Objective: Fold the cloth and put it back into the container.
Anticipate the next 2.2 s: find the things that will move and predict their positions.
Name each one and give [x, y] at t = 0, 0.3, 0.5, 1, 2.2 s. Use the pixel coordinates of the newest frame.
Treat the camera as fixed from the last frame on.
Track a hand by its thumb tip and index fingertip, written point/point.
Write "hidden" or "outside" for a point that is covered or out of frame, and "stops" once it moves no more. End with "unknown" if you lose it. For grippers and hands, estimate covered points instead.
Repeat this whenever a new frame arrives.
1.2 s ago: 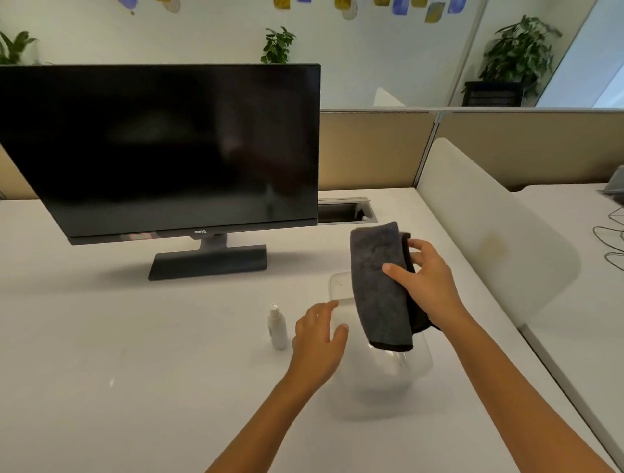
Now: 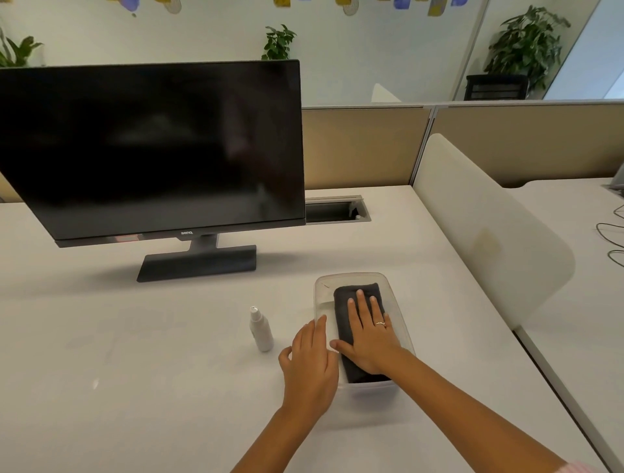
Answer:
small white spray bottle: [260, 330] [260, 330] [260, 330] [260, 330] [327, 296]
left hand: [329, 343]/[320, 314] [329, 344]/[322, 314] [335, 345]/[332, 319] [337, 388]/[338, 363] [335, 396]/[342, 378]
right hand: [331, 340]/[352, 298] [330, 335]/[355, 298] [335, 324]/[352, 301] [242, 324]/[243, 302] [319, 279]/[323, 271]

